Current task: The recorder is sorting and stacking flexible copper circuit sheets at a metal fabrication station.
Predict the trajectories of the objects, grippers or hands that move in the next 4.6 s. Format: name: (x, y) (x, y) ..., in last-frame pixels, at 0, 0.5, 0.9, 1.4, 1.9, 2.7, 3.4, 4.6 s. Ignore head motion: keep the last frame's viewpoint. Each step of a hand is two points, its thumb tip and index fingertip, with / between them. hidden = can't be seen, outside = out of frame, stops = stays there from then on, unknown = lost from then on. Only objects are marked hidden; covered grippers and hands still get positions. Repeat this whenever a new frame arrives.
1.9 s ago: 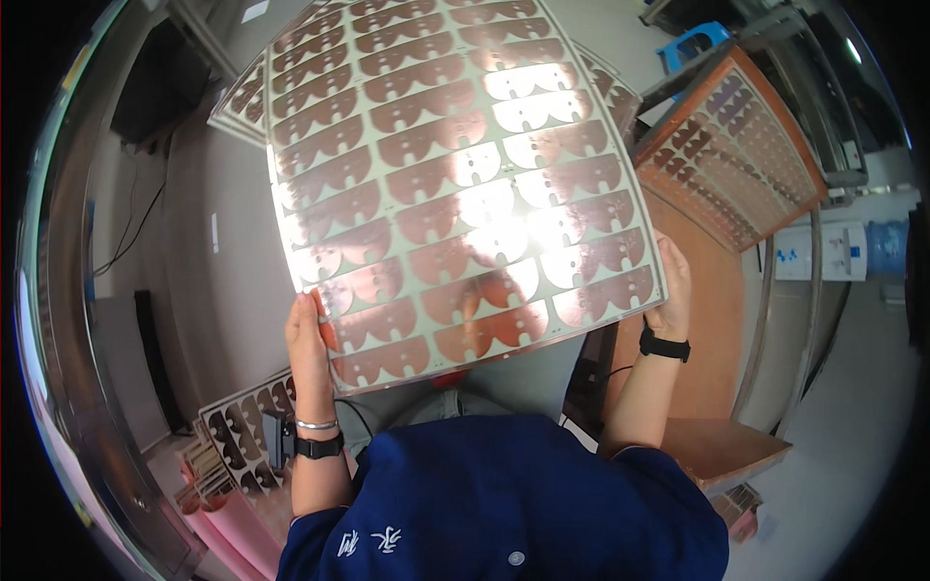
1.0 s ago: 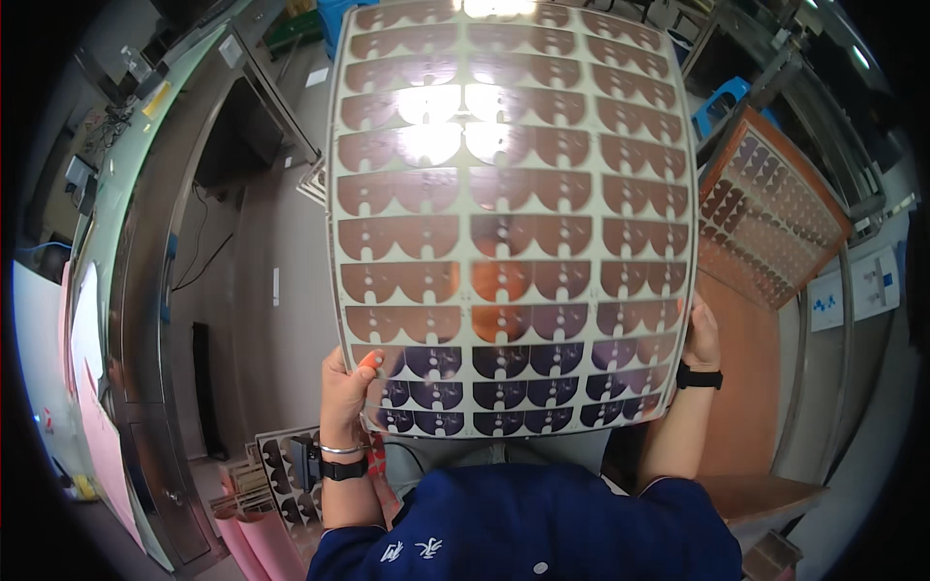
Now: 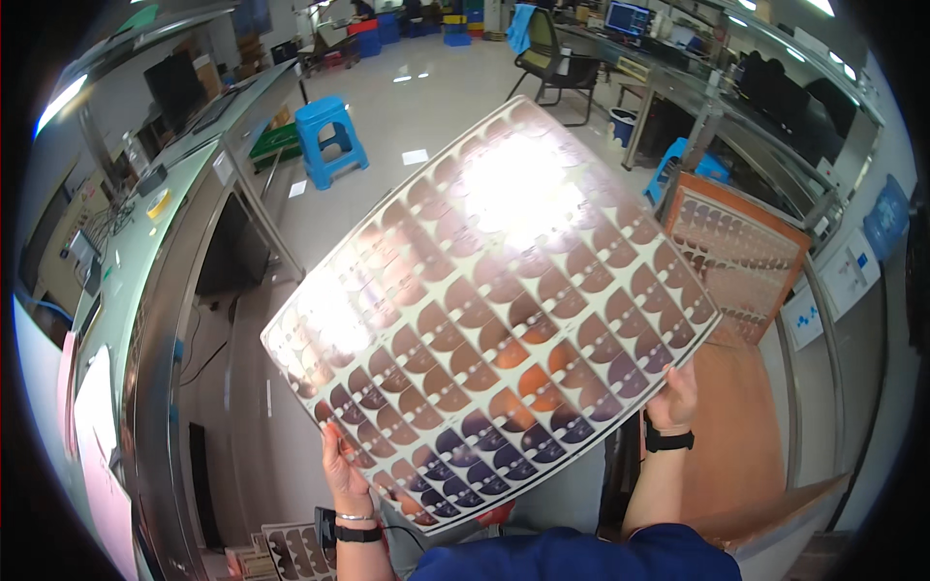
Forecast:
copper patterned circuit sheet: (487, 312) (507, 298) (635, 257) (749, 360) (726, 296) (695, 264) stops
copper patterned circuit sheet: (319, 298) (319, 298) (319, 298) (319, 298) (319, 298) (454, 316) (454, 336) (484, 295)
left hand: (325, 428)/(336, 416) (326, 420)/(341, 403) (418, 405)/(434, 373) (431, 408)/(442, 395) (418, 417)/(426, 406) (417, 422)/(424, 410) (379, 415)/(374, 394) (344, 428)/(371, 399)
right hand: (672, 366)/(673, 326) (634, 397)/(621, 345) (673, 382)/(672, 355) (766, 397)/(778, 384) (732, 296)/(735, 291) (603, 299)/(601, 283) (612, 351)/(609, 336) (625, 345)/(612, 330)

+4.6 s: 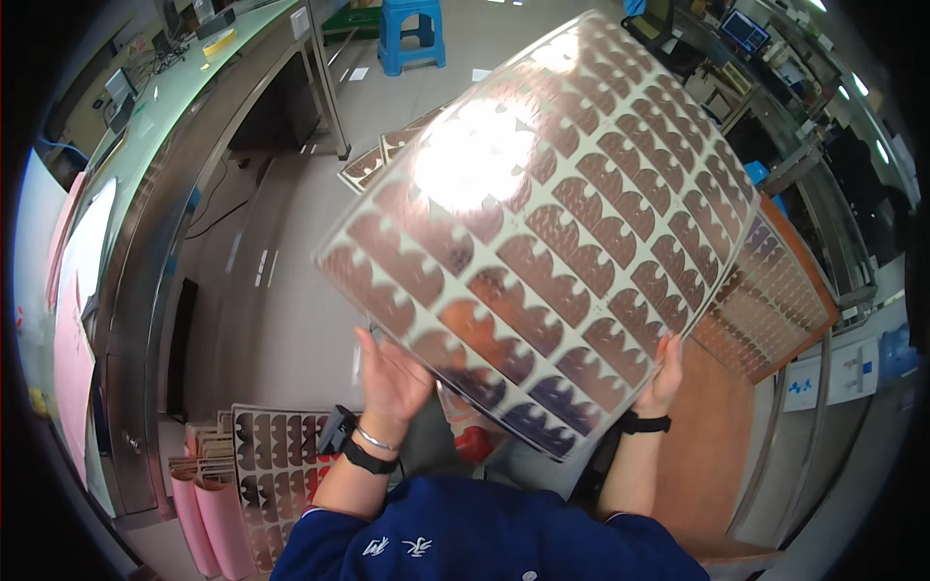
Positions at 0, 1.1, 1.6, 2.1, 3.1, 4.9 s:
copper patterned circuit sheet: (559, 232) (560, 282) (581, 270) (583, 333) (583, 339) (780, 387)
left hand: (363, 326)/(405, 302) (320, 324)/(329, 315) (295, 304)/(307, 293) (283, 280)/(282, 252) (423, 338)/(428, 304) (448, 331)/(452, 307)
right hand: (674, 338)/(666, 318) (730, 353)/(727, 328) (719, 324)/(710, 307) (744, 300)/(744, 282) (723, 414)/(718, 391) (772, 458)/(781, 446)

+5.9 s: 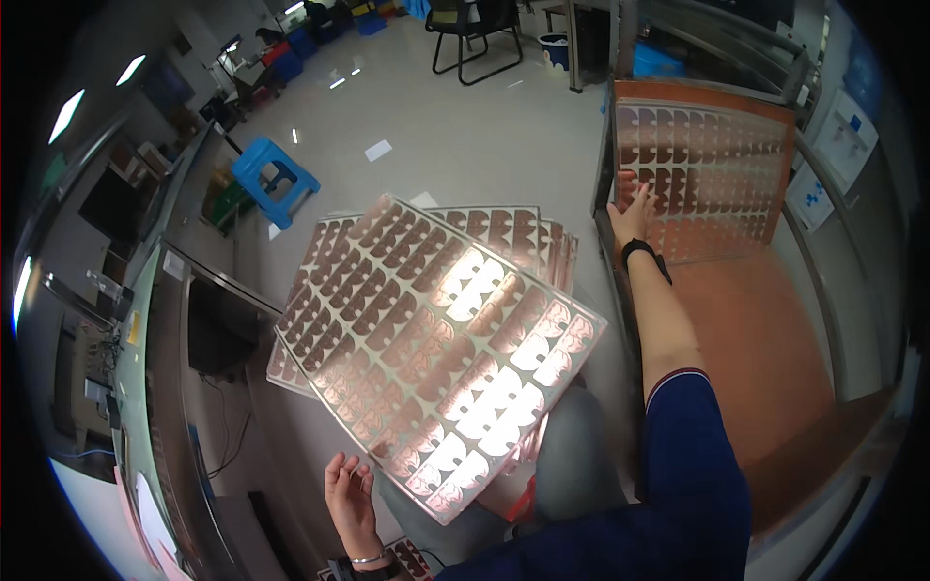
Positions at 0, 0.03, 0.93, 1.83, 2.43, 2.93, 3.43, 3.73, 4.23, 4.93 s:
copper patterned circuit sheet: (700, 182) (698, 182) (680, 196) stops
copper patterned circuit sheet: (429, 349) (429, 349) (428, 353) (442, 341) (425, 317) (451, 365) (365, 333) (457, 378) (469, 366) (410, 413)
left hand: (341, 470)/(338, 455) (340, 470)/(337, 455) (369, 454)/(366, 438) (353, 490)/(345, 461) (342, 486)/(350, 456) (323, 489)/(323, 475) (258, 497)/(251, 484) (299, 481)/(288, 472) (323, 493)/(314, 479) (381, 531)/(371, 514)
right hand: (609, 202)/(645, 181) (611, 203)/(646, 182) (594, 278)/(584, 275) (617, 305)/(600, 317) (590, 324)/(574, 305) (705, 288)/(676, 269) (685, 212)/(677, 194) (636, 250)/(629, 226) (625, 260)/(622, 237) (367, 279)/(318, 250)

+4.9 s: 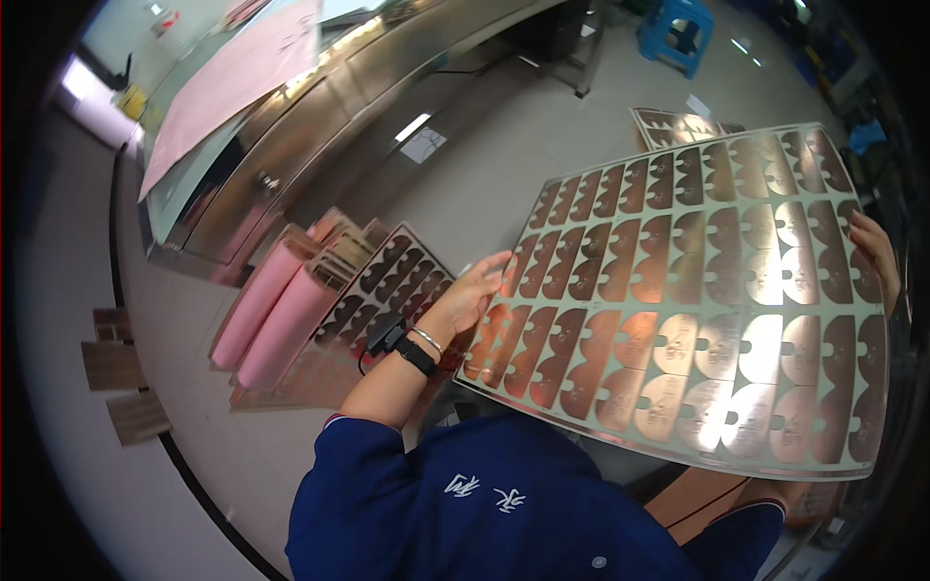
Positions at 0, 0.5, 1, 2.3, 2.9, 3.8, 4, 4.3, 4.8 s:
copper patterned circuit sheet: (683, 276) (477, 321) (430, 339) (471, 333) (422, 362) (380, 358) (379, 358) (376, 359) (380, 340)
copper patterned circuit sheet: (381, 298) (381, 298) (381, 298) (430, 317) (381, 315) hidden hidden hidden hidden
left hand: (504, 276)/(512, 255) (393, 330)/(427, 321) (383, 359)/(378, 348) (404, 372)/(395, 366) (328, 391)/(318, 390) (297, 386)/(277, 380) (299, 379)/(278, 374) (309, 378)/(299, 381) (312, 353)/(298, 346)
right hand: (851, 267)/(858, 227) (530, 269)/(538, 266) (417, 320)/(409, 315) (515, 345)/(502, 333) (516, 351)/(504, 344) stops

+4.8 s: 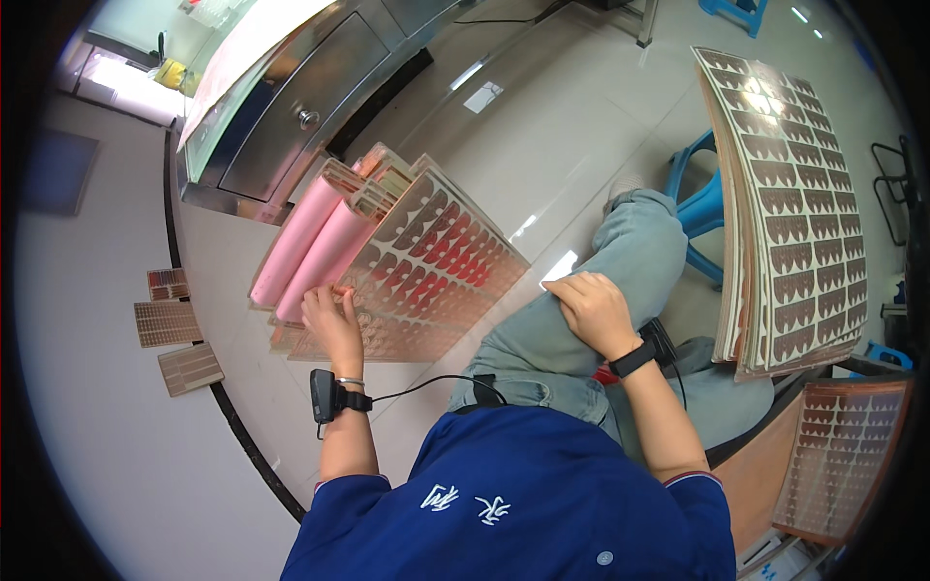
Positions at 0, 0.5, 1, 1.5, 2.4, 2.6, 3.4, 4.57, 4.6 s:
copper patterned circuit sheet: (414, 276) (427, 257) stops
copper patterned circuit sheet: (788, 214) (788, 214) (788, 214) (775, 222) (749, 259) (751, 265) (713, 239) (728, 273) (729, 276)
left hand: (350, 293)/(336, 285) (408, 329)/(409, 302) (503, 269)/(512, 264) (669, 250)/(683, 251) (619, 205)/(629, 226) (612, 204)/(613, 225) (520, 176)/(558, 178) (577, 184)/(590, 189) (576, 183)/(589, 188)
right hand: (565, 296)/(555, 286) (565, 298)/(555, 286) (710, 318)/(711, 292) (724, 337)/(740, 314) (789, 425)/(791, 413) (790, 429)/(794, 417) (729, 400)/(721, 382) (794, 470)/(803, 455) (795, 471)/(804, 455)

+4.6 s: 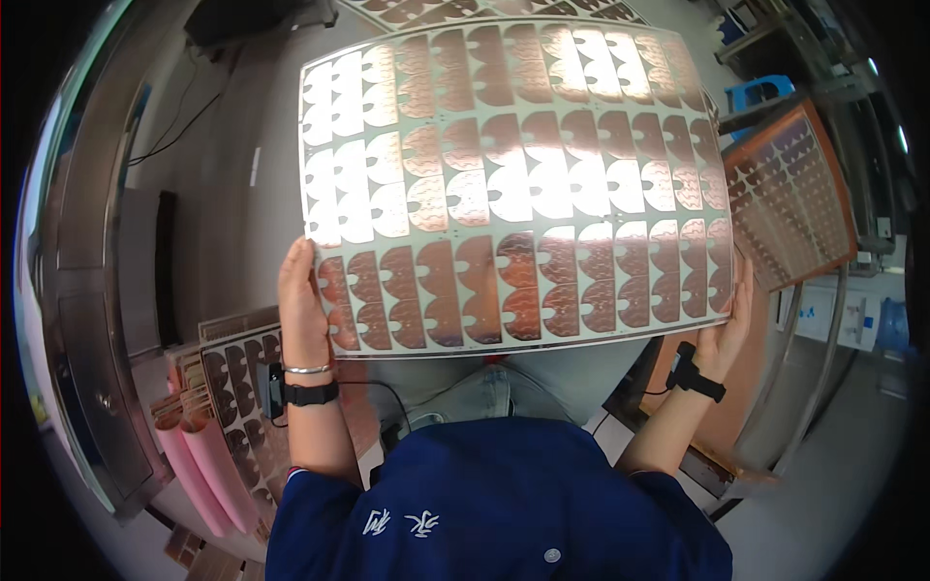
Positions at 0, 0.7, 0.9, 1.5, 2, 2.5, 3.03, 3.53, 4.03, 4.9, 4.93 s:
copper patterned circuit sheet: (520, 182) (623, 178) (623, 176) (597, 151) (585, 170) (621, 253) (561, 207) (589, 131) (578, 153) (615, 177) (623, 179)
left hand: (307, 243)/(323, 232) (303, 245)/(315, 231) (298, 247)/(308, 234) (273, 244)/(292, 256) (269, 254)/(285, 256) (208, 205)/(214, 179) (365, 276)/(382, 251) (445, 243)/(475, 221) (450, 253)/(464, 232) (377, 232)/(391, 247) (374, 234)/(388, 250)
right hand: (746, 283)/(744, 259) (755, 291)/(748, 264) (755, 290)/(748, 264) (735, 293)/(726, 270) (718, 297)/(704, 288) (801, 225)/(796, 207) (742, 226)/(729, 219) (698, 250)/(689, 228) (717, 282)/(709, 263) stops

